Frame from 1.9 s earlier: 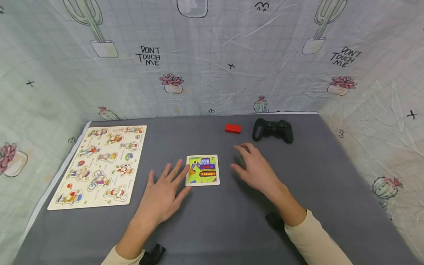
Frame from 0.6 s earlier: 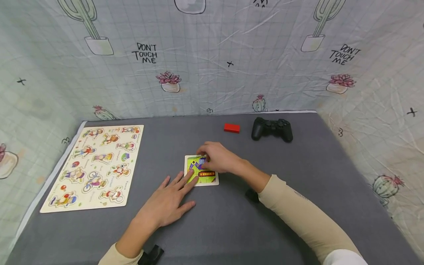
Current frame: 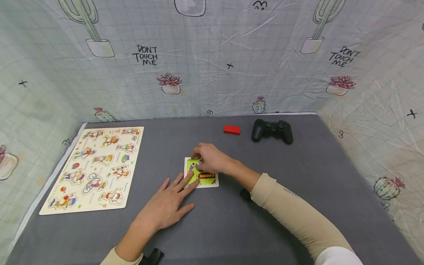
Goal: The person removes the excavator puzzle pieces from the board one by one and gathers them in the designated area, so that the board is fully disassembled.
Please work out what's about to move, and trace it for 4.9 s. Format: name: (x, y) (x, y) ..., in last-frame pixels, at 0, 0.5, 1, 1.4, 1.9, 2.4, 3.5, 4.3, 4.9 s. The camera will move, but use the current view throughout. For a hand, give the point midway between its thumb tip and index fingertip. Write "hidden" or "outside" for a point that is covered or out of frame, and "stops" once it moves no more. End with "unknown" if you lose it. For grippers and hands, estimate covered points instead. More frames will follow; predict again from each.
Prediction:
green jigsaw corner piece with excavator arm: (191, 163) (191, 163) (191, 163) (192, 163) (191, 163) (194, 161) (209, 157) (221, 158) (223, 159)
right hand: (192, 165) (192, 165) (191, 164) (191, 163) (191, 163) (194, 161) (209, 157) (221, 158) (224, 158)

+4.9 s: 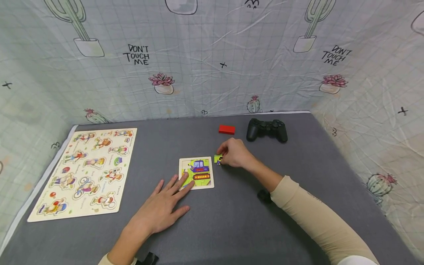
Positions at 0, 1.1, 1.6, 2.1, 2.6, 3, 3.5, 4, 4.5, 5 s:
right hand: (219, 159) (219, 159) (219, 159) (218, 159) (218, 159) (218, 159) (205, 160) (195, 163) stops

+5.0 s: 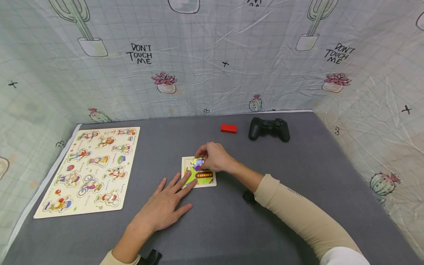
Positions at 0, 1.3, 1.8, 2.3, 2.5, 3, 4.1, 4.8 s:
green jigsaw edge piece with purple cab front: (198, 162) (197, 162) (197, 162) (202, 160) (206, 158) (215, 155) (231, 157) (232, 156)
right hand: (197, 164) (197, 163) (197, 163) (203, 160) (205, 159) (214, 156) (232, 157) (233, 157)

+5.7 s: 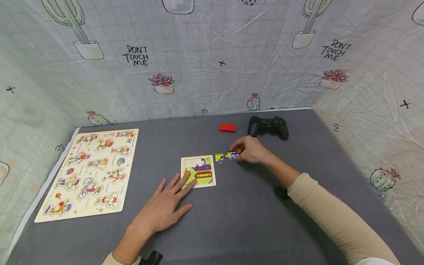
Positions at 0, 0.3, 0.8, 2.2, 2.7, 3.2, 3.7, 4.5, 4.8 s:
right hand: (232, 156) (230, 155) (217, 156) (204, 164) (204, 164) (203, 163) (202, 164) (203, 164) (206, 161)

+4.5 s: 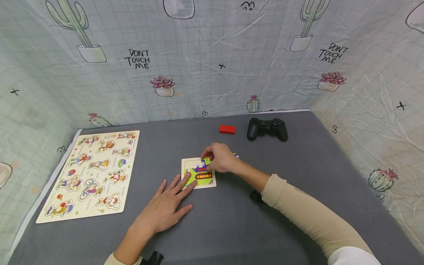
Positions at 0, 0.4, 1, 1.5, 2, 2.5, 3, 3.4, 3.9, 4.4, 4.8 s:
green jigsaw corner piece with cab window: (206, 162) (209, 160) (222, 155) (233, 153) (241, 155) stops
right hand: (203, 165) (206, 162) (219, 157) (231, 156) (240, 157) (241, 157) (242, 158) (242, 158) (242, 158) (241, 156) (235, 153)

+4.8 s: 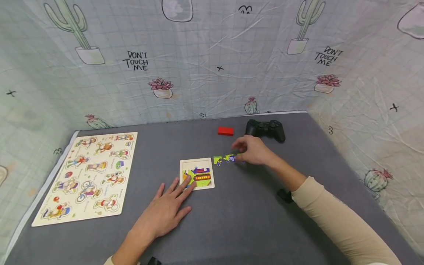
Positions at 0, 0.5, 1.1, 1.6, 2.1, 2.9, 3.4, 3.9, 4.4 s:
right hand: (233, 154) (216, 160) (194, 171) (188, 174) stops

